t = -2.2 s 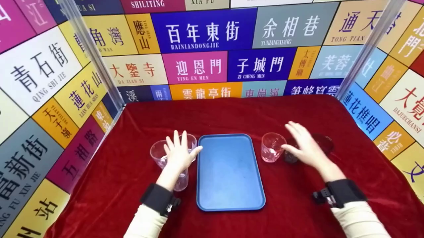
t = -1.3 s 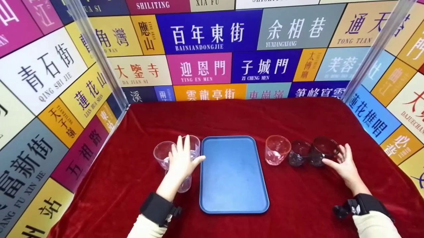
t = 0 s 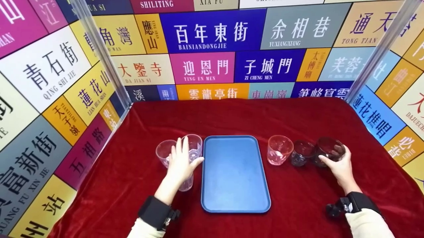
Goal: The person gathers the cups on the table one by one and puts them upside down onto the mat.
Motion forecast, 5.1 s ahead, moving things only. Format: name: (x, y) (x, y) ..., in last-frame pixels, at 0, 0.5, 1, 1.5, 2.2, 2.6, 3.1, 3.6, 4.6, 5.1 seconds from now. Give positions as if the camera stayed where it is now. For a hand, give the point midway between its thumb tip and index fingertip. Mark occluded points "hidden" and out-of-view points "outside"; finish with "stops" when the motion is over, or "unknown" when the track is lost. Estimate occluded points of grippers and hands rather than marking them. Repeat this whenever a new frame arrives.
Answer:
dark gray translucent cup: (327, 151) (330, 140) (291, 124) (256, 132) (244, 141) (246, 132) (246, 137) (246, 138) (234, 140) (225, 149)
right hand: (334, 146) (335, 134) (297, 123) (260, 128) (248, 138) (251, 128) (256, 131) (253, 135) unknown

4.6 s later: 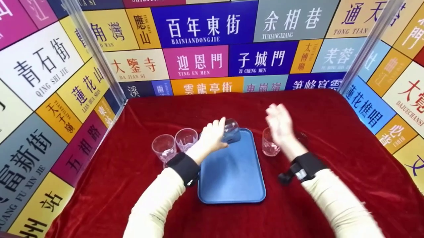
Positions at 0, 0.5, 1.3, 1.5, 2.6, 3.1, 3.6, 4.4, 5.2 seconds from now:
dark gray translucent cup: (229, 132) (220, 142) (209, 136) (208, 133) stops
dark gray translucent cup: (300, 140) (300, 140) (300, 140) (300, 140) (300, 140) (294, 142) (294, 142) (295, 112) (249, 115)
left hand: (230, 129) (221, 139) (226, 133) (225, 133) (236, 145) (233, 163) (236, 166) (241, 160) (246, 117)

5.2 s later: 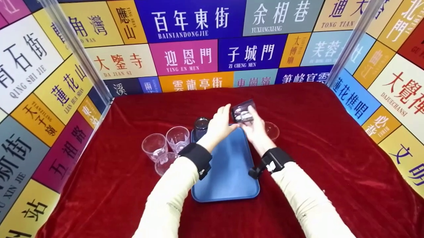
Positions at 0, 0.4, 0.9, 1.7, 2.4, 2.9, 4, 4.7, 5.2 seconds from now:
dark gray translucent cup: (243, 112) (235, 117) (227, 117) (228, 132) (231, 131) (233, 132) (230, 129) stops
left hand: (238, 112) (238, 116) (229, 116) (233, 125) (237, 126) (240, 124) (222, 141) (220, 146) (221, 148)
right hand: (253, 105) (241, 111) (250, 107) (287, 128) (287, 131) (289, 132) (282, 133) (273, 132) (271, 131)

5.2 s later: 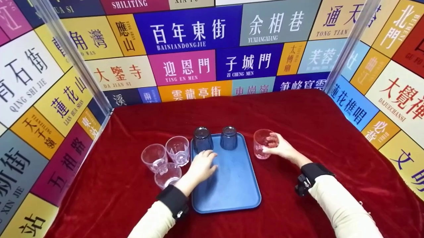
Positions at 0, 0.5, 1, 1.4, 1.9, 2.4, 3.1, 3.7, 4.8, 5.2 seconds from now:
pink translucent cup: (264, 143) (265, 141) (259, 130) (250, 127) (240, 130) (235, 131) (219, 144) (211, 159) (205, 162) (204, 160)
left hand: (221, 157) (220, 154) (227, 145) (239, 131) (241, 129) (237, 130) (219, 143) (212, 152) (215, 148) (176, 132)
right hand: (271, 139) (272, 137) (272, 128) (259, 125) (244, 130) (243, 132) (276, 128) (291, 134) unknown

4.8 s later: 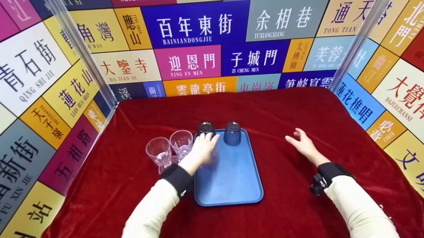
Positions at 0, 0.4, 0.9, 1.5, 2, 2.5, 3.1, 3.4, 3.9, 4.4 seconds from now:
clear plastic cup: (159, 151) (159, 151) (159, 151) (158, 149) (158, 149) (154, 140) (184, 120) (202, 117) (220, 122) (230, 125)
left hand: (219, 142) (180, 125) (149, 150) (163, 151) (164, 151) (159, 140) (185, 119) (201, 115) (219, 119) (228, 122)

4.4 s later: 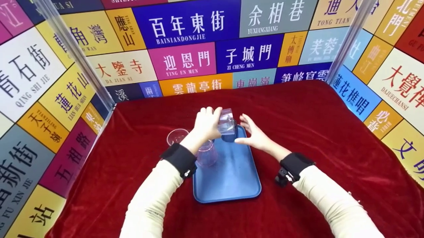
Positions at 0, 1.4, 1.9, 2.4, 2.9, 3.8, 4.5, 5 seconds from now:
clear plastic cup: (224, 122) (235, 133) (231, 149) stops
left hand: (224, 119) (204, 114) (172, 119) (152, 131) (154, 152) (173, 168) (178, 172) (175, 170)
right hand: (243, 124) (242, 134) (237, 149) (238, 150) (238, 150) (275, 123) (280, 123) (283, 124)

